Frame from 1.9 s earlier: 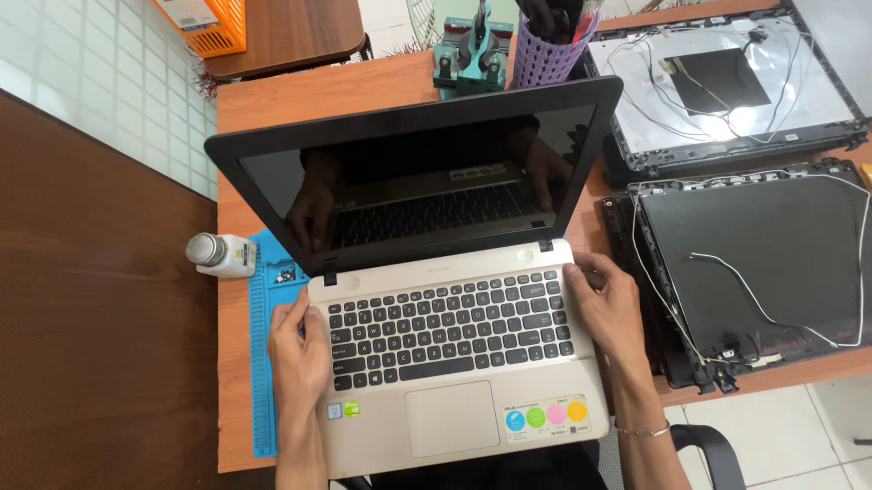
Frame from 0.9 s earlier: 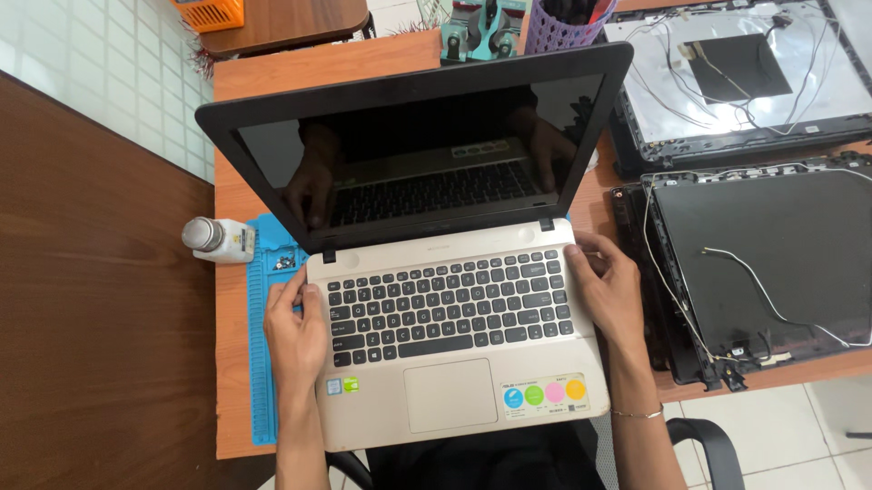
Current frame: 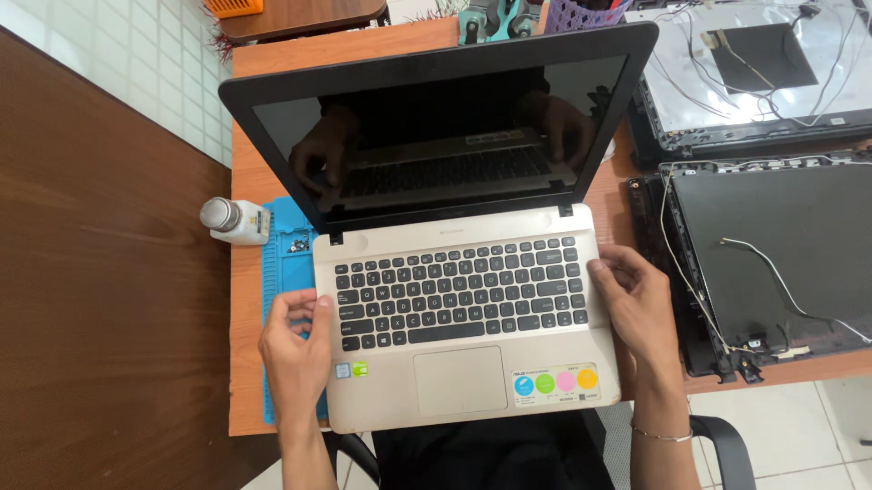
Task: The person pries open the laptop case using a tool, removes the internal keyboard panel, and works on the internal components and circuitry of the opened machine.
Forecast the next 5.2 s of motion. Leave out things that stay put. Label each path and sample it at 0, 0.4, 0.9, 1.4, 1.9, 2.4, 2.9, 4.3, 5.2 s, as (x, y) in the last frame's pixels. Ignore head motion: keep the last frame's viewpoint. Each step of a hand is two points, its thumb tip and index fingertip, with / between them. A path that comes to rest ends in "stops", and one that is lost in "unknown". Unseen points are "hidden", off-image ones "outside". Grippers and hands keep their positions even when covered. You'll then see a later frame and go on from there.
gold laptop keyboard panel: (463, 318) (456, 319) (462, 324) (461, 318) (456, 320) (447, 312) (450, 259) (442, 314) (431, 293)
left hand: (325, 297)/(318, 296) (313, 295)/(307, 292) (308, 301)/(317, 289) (299, 301)/(310, 290) (279, 299)/(308, 295) (226, 308)/(295, 296) (303, 313)/(301, 318) (319, 333)/(315, 303) (279, 297)/(279, 271)
right hand: (593, 265)/(593, 252) (595, 259)/(595, 244) (600, 258)/(592, 239) (583, 293)/(586, 253) (576, 300)/(597, 260) (596, 293)/(599, 262) (608, 269)/(608, 268) (593, 288)/(584, 304) (589, 251)/(586, 254)

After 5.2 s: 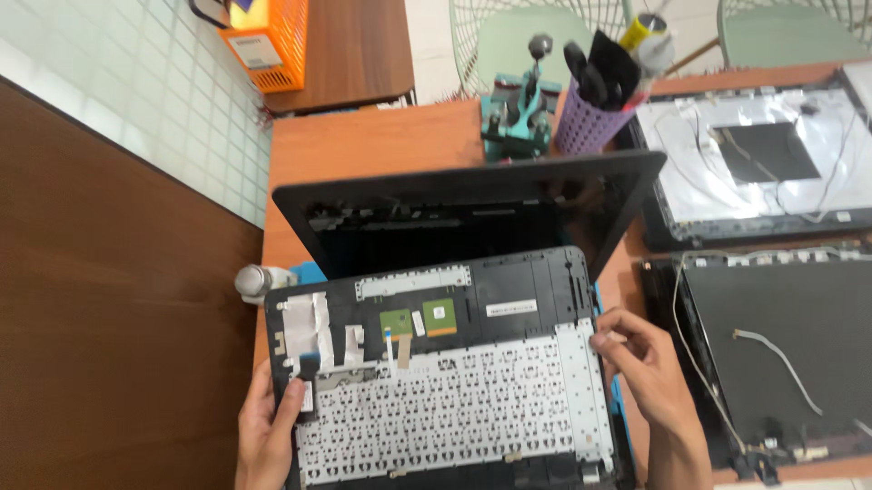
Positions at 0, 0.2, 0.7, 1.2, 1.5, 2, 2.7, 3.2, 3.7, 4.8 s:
gold laptop keyboard panel: (443, 378) (425, 350) (378, 317) (262, 133) outside outside (316, 94) (330, 112) (337, 136) (344, 124)
left hand: (297, 380)/(297, 351) (257, 354)/(271, 329) (148, 335)/(178, 313) outside outside outside (189, 64)/(183, 57) (208, 115)/(209, 114) (228, 159)/(229, 161) (225, 164)/(234, 153)
right hand: (595, 340)/(593, 340) (600, 312)/(596, 315) (611, 243)/(608, 255) (676, 55)/(638, 64) outside outside (490, 132)/(454, 126) (488, 143)/(472, 117) (487, 149)/(471, 119) (488, 144)/(478, 115)

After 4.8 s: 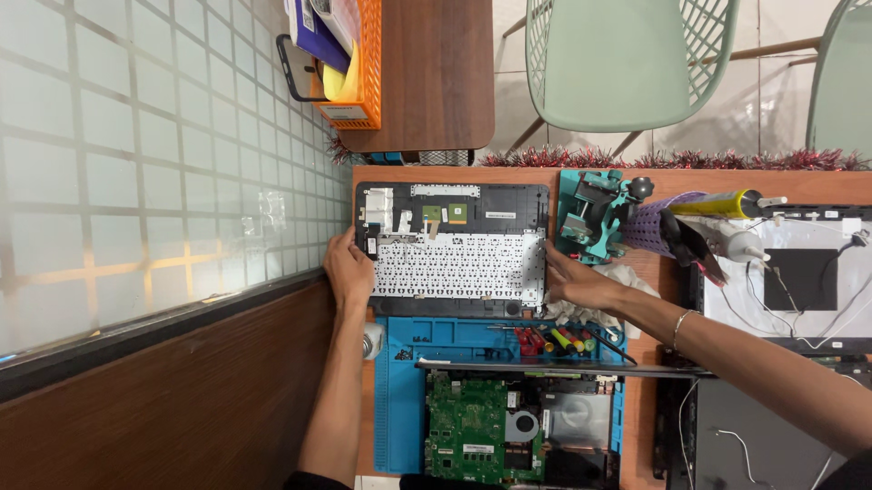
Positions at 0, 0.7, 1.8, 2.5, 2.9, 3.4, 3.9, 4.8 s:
gold laptop keyboard panel: (451, 250) (453, 248) (451, 246) (474, 270) stops
laptop with black screen lid: (520, 381) (520, 381) (520, 381) (520, 381) (512, 366) (512, 332) (518, 324) (522, 332)
left hand: (350, 246)/(353, 228) (356, 249)/(357, 229) (361, 251)/(356, 229) (405, 343)/(423, 336) (390, 362)/(410, 343) (427, 368)/(420, 336) (429, 380)/(419, 350) (428, 381)/(420, 353)
right hand: (553, 305)/(550, 240) (547, 302)/(549, 240) (548, 299)/(545, 240) (692, 334)/(673, 321) (717, 382)/(664, 357) (624, 381)/(641, 350) (614, 381)/(638, 361) (616, 384)/(641, 360)

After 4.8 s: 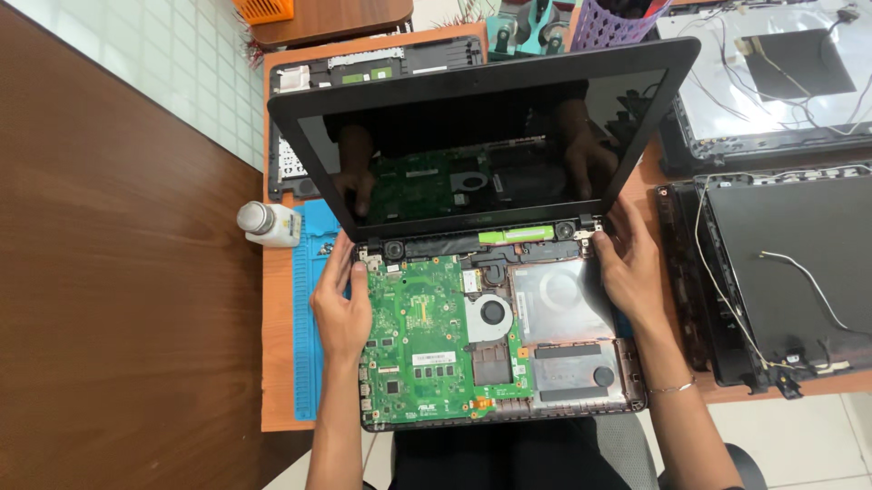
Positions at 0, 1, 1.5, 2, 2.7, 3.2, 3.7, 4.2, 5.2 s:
left hand: (359, 265)/(344, 232) (352, 247)/(339, 218) (351, 262)/(339, 232) (346, 268)/(339, 239) (395, 295)/(397, 281) (402, 307)/(405, 294) (400, 306)/(405, 295) (395, 304)/(402, 295) (389, 268)/(389, 264)
right hand: (596, 235)/(611, 192) (592, 224)/(614, 185) (586, 237)/(605, 202) (585, 241)/(606, 205) (574, 265)/(591, 216) (477, 304)/(476, 282) (471, 302)/(465, 288) (468, 304)/(467, 284) (426, 291)/(416, 268)

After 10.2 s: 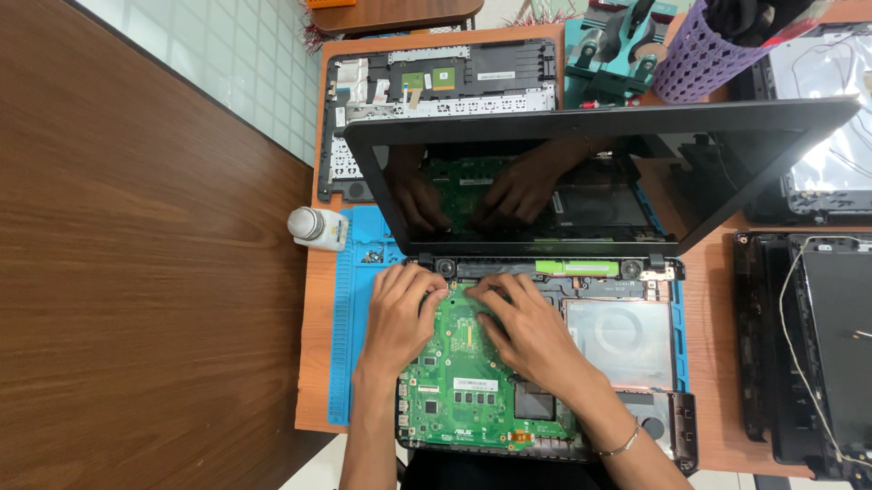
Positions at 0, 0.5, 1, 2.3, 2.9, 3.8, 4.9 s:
laptop with black screen lid: (538, 261) (538, 261) (538, 261) (538, 261) (538, 261) (538, 261) (549, 307)
left hand: (445, 291)/(441, 289) (443, 281)/(439, 281) (419, 280)/(418, 276) (422, 300)/(419, 291) (423, 301)/(424, 292) (404, 195)/(352, 121) (377, 346)/(355, 334)
right hand: (480, 322)/(470, 294) (479, 322)/(470, 294) (480, 320)/(470, 294) (481, 321)/(471, 295) (497, 314)/(493, 282) (739, 201)/(867, 128) outside/(862, 349)

